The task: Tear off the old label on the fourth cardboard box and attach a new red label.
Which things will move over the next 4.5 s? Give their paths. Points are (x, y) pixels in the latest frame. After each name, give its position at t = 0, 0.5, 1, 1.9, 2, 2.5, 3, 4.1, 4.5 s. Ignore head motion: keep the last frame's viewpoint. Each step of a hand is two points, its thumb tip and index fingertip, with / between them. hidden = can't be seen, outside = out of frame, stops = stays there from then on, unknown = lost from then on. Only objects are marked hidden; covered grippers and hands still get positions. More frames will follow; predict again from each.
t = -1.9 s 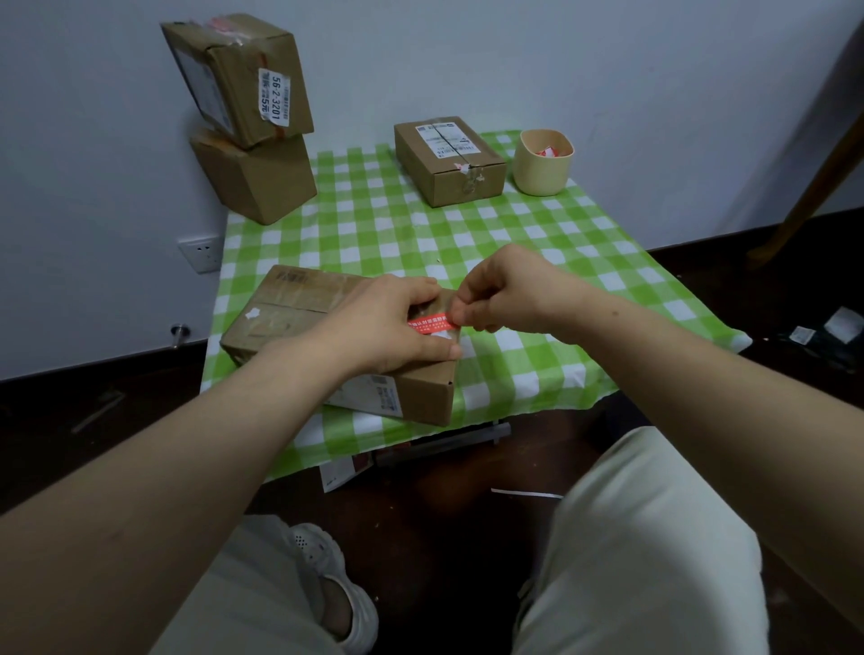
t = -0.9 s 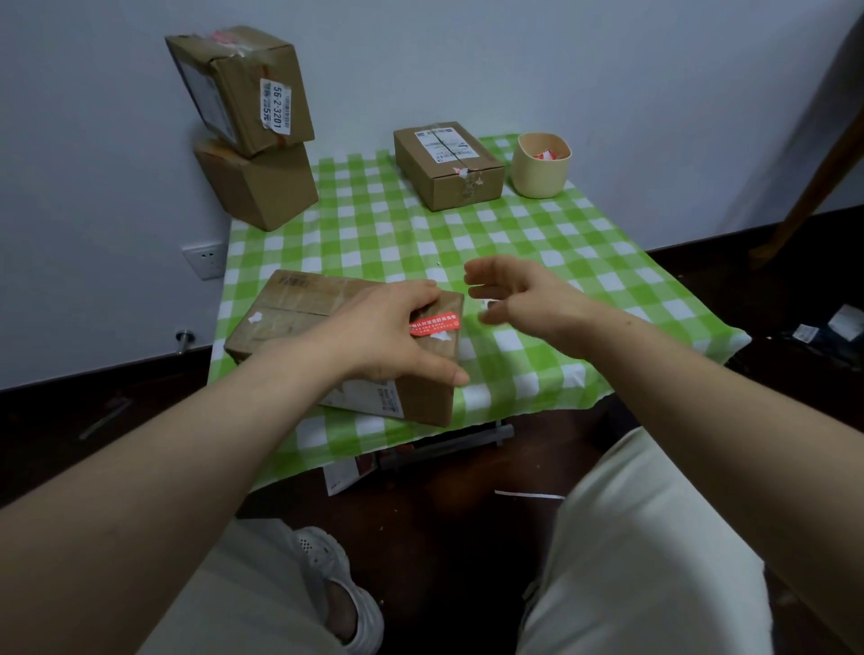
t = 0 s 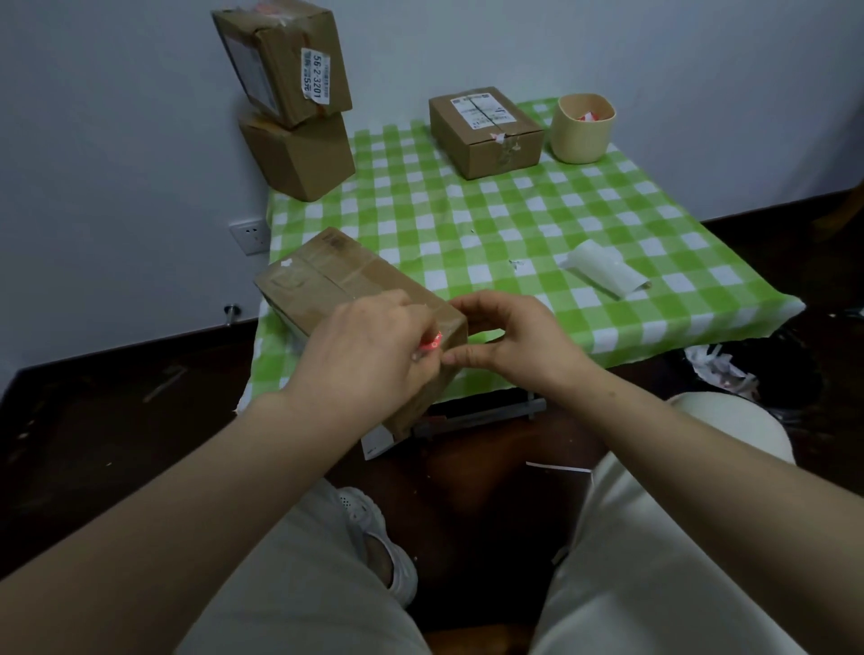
long taped cardboard box: (362, 317) (363, 317) (368, 326) (412, 180) (412, 176) (414, 173) (410, 181) (405, 190) (401, 195)
red label strip: (429, 344) (389, 325) (389, 325) (329, 246) stops
left hand: (449, 333)/(433, 325) (429, 373)/(388, 273) (402, 387)/(332, 259) (363, 290)/(361, 292) (364, 286)/(357, 297) (365, 288)/(354, 298) (364, 299)/(355, 303) (360, 290)/(356, 300) (354, 280)/(355, 293)
right hand: (440, 361)/(438, 311) (452, 290)/(443, 325) (409, 315)/(416, 342) (348, 276)/(433, 247) (347, 283)/(440, 245) (356, 289)/(448, 243) (360, 287)/(425, 252) (358, 282)/(422, 252) (358, 272)/(422, 249)

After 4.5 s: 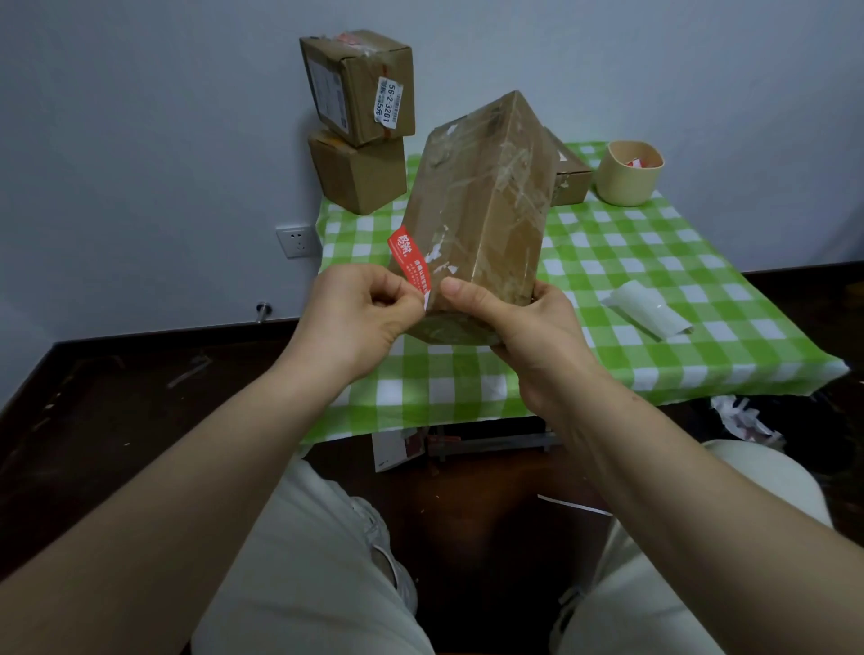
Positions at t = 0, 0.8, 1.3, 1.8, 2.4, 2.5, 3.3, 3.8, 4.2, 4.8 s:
long taped cardboard box: (477, 220) (471, 236) (443, 293) (452, 299) (454, 298) (453, 298) (452, 297) (452, 295) (465, 291) (489, 299)
red label strip: (409, 259) (410, 264) (441, 318) (447, 322) (453, 316) (452, 316) (444, 309) (440, 304) (421, 263) (478, 233)
left hand: (424, 293)/(425, 306) (416, 293)/(421, 311) (442, 305)/(442, 329) (443, 309)/(445, 327) (447, 309)/(448, 325) (444, 309)/(446, 326) (435, 301)/(440, 318) (426, 303)/(432, 315) (412, 257)/(417, 266) (482, 264)/(472, 266)
right hand: (437, 286)/(481, 272) (443, 290)/(468, 285) (463, 286)/(494, 284) (478, 294)/(490, 293) (491, 293)/(490, 294) (491, 293)/(490, 294) (495, 295)/(494, 298) (496, 291)/(495, 296) (520, 278)/(513, 293) (491, 234)/(489, 274)

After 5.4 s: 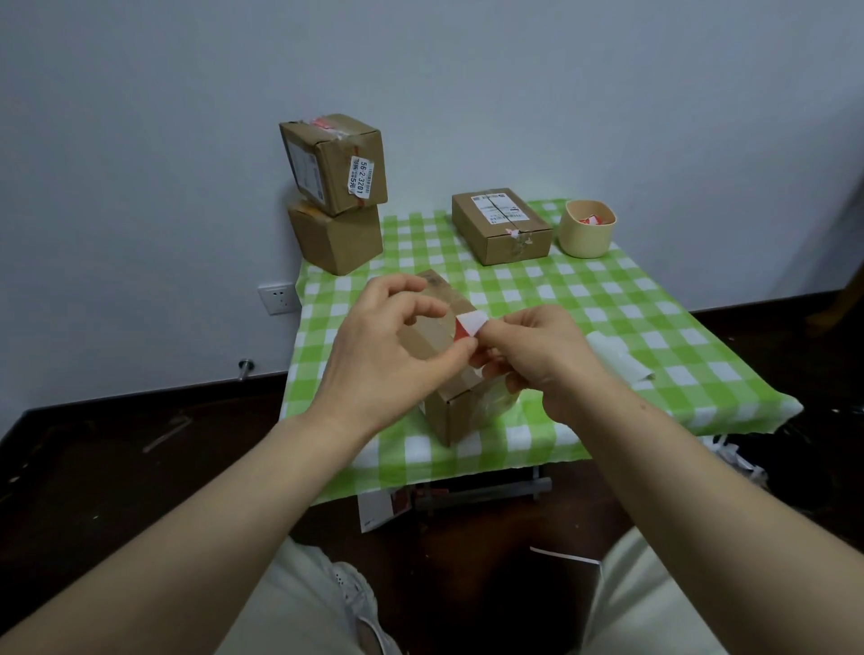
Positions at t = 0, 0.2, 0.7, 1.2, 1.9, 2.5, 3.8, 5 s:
long taped cardboard box: (450, 365) (446, 354) (449, 351) (430, 364) stops
red label strip: (470, 325) (524, 298) (543, 285) (482, 258) (461, 283) (469, 300) (463, 302) (460, 331)
left hand: (471, 338)/(451, 310) (403, 339)/(395, 284) (406, 299)/(365, 282) (377, 338)/(335, 316) (454, 297)/(453, 258) (433, 309)/(439, 271) (434, 306)/(427, 285) (443, 336)/(434, 322)
right hand: (461, 335)/(473, 352) (515, 305)/(509, 314) (494, 351)/(551, 283) (481, 273)/(485, 279) (482, 265)/(478, 303) (511, 316)/(506, 319) (501, 300)/(500, 301) (487, 327)/(497, 338)

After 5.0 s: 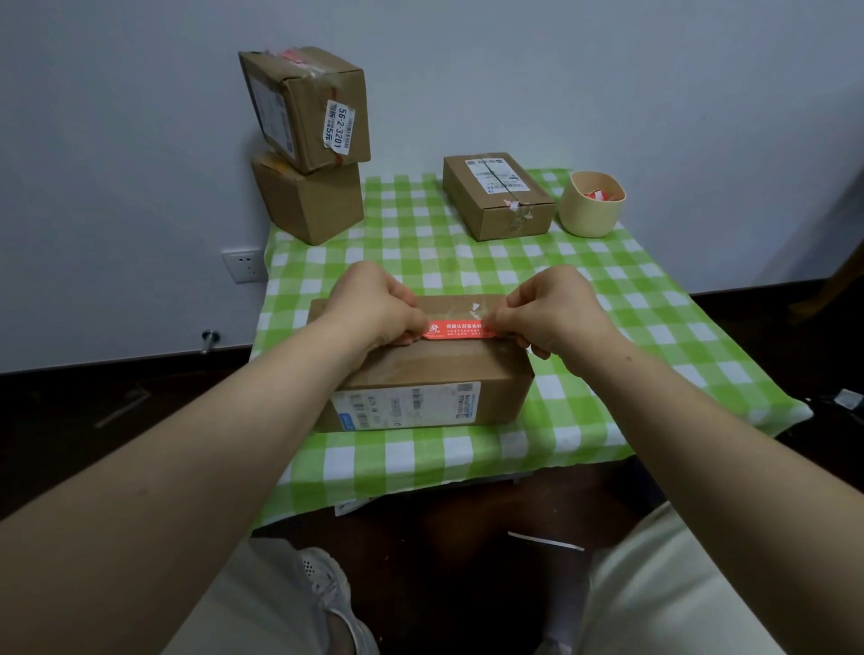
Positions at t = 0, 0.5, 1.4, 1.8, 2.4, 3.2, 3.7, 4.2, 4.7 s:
left hand: (433, 327)/(423, 311) (433, 328)/(425, 313) (415, 312)/(422, 280) (468, 410)/(468, 310) (453, 393)/(456, 309) (478, 421)/(447, 301) (435, 419)/(422, 298) (465, 422)/(454, 304) (449, 418)/(426, 295)
right hand: (486, 319)/(497, 332) (483, 322)/(490, 328) (520, 313)/(508, 290) (473, 409)/(453, 312) (497, 405)/(477, 313) (432, 427)/(449, 312) (486, 425)/(484, 302) (469, 440)/(455, 314) (488, 426)/(483, 298)

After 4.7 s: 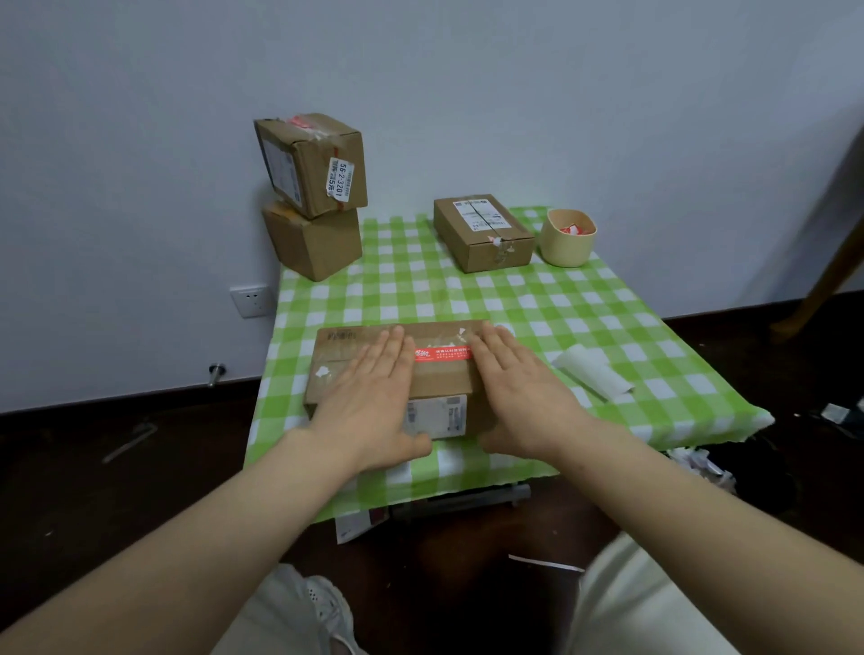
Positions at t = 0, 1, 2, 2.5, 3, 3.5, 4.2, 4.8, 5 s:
long taped cardboard box: (402, 380) (413, 384) (433, 330) (424, 358) (424, 336) (426, 318) (417, 247) stops
left hand: (439, 428)/(416, 322) (329, 368)/(343, 382) (371, 386)/(311, 305) (361, 402)/(326, 332) (332, 330)/(335, 294) (406, 286)/(368, 273) (393, 220)/(380, 206) (281, 207)/(280, 195) (285, 211)/(260, 200)
right hand: (474, 435)/(465, 323) (477, 356)/(469, 358) (532, 303)/(518, 294) (517, 444)/(529, 298) (501, 428)/(517, 286) (494, 321)/(471, 349) (434, 210)/(441, 226) (361, 165)/(399, 134) (278, 143)/(337, 84)

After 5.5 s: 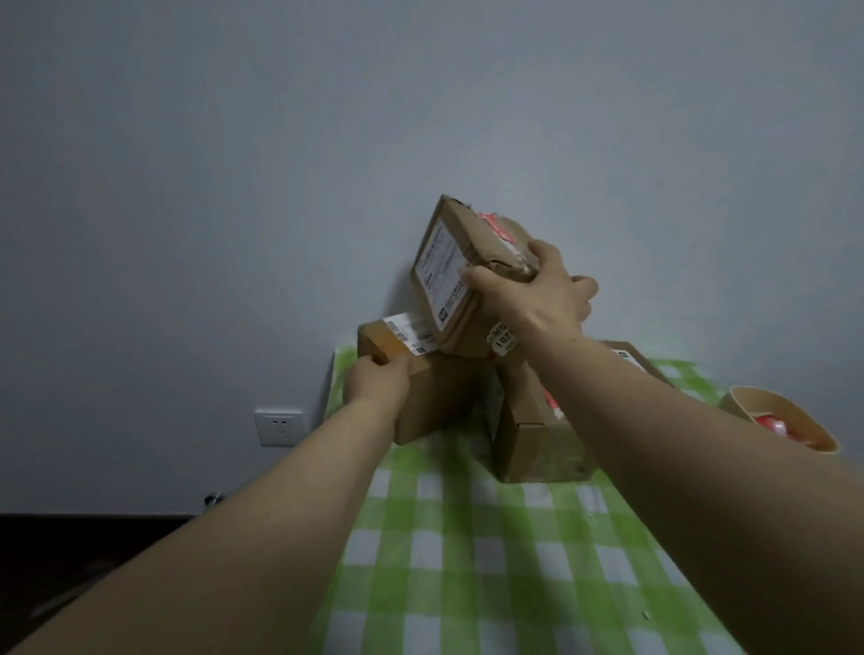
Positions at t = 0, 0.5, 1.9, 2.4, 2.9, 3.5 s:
cardboard box with numbered sticker: (479, 277) (573, 313) (586, 319) stops
small cardboard box with orange tape: (419, 378) (442, 367) stops
left hand: (409, 356)/(405, 363) (421, 347)/(424, 339) outside (794, 605)/(777, 569) (812, 637)/(788, 598) outside
right hand: (475, 267)/(530, 236) (538, 299)/(596, 271) outside outside outside outside

